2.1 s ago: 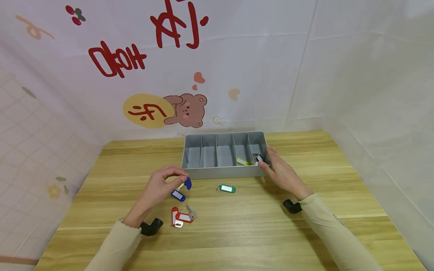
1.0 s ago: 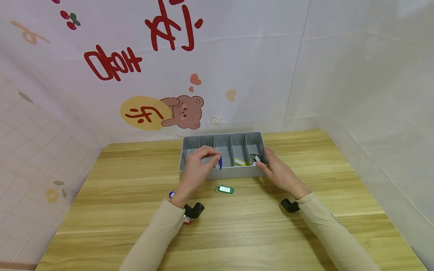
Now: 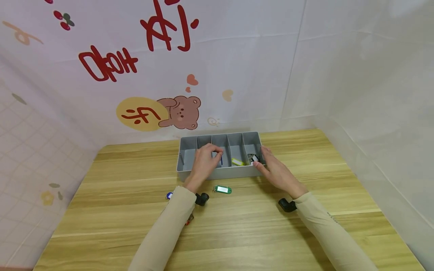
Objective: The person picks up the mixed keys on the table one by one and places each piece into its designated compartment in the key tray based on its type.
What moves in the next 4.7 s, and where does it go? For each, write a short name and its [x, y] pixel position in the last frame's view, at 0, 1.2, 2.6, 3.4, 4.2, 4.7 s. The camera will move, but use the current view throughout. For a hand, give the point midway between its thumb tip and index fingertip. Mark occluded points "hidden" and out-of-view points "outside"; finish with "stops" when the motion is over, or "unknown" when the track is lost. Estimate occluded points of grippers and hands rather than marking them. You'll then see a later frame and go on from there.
left hand: [222, 153] [212, 151] [175, 179] [172, 196] [167, 200] [166, 200]

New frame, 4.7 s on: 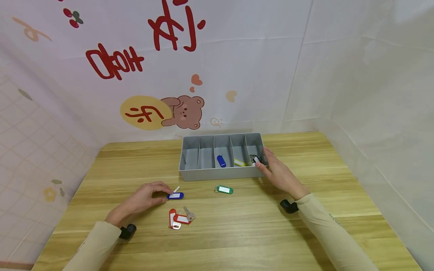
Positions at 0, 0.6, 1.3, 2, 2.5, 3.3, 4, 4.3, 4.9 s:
key with blue tag: [176, 195] [176, 196] [176, 196] [176, 197] [188, 190] [206, 175] [220, 162] [224, 158] [223, 158]
left hand: [169, 199] [169, 199] [170, 199] [176, 195] [186, 187] [206, 169] [221, 154] [225, 152] [227, 152]

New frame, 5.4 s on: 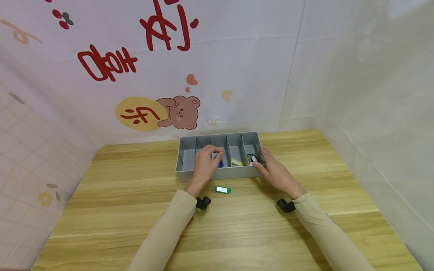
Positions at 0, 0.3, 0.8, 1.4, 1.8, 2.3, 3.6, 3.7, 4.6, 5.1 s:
key with blue tag: [216, 157] [217, 157] [225, 163] stops
key with red tag: [182, 221] [182, 221] [182, 221] [182, 221] [182, 221] [182, 221] [181, 220] [181, 219] [180, 213] [180, 212]
left hand: [223, 152] [223, 153] [222, 147] [210, 148] [202, 159] [196, 176] [193, 219] [192, 220] [190, 218] [186, 217]

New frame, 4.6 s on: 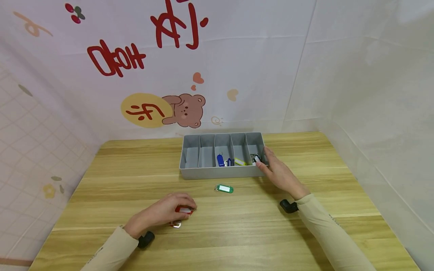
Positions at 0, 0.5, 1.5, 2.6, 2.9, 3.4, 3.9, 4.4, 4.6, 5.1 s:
key with red tag: [185, 210] [185, 208] [192, 199] [204, 174] [210, 165] [211, 154] [209, 156] [209, 159] [210, 159] [208, 163]
left hand: [194, 215] [190, 214] [190, 198] [202, 170] [209, 159] [210, 148] [209, 150] [208, 153] [209, 152] [212, 151]

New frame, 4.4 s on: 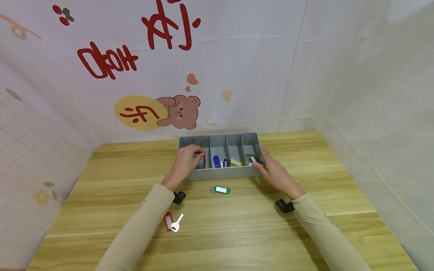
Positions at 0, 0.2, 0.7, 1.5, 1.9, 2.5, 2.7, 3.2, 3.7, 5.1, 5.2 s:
left hand: [204, 154] [205, 154] [208, 152] [203, 175] [196, 188] [191, 202] [189, 208] [182, 222] [176, 231] [175, 226] [176, 223]

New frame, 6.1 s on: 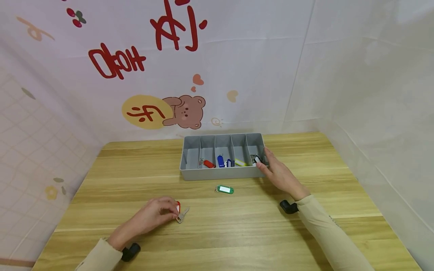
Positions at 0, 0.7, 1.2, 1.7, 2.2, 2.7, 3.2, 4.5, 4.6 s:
key with red tag: [180, 212] [182, 213] [187, 203] [195, 191] [201, 174] [206, 162] stops
left hand: [178, 218] [182, 208] [188, 198] [194, 186] [201, 170] [207, 156] stops

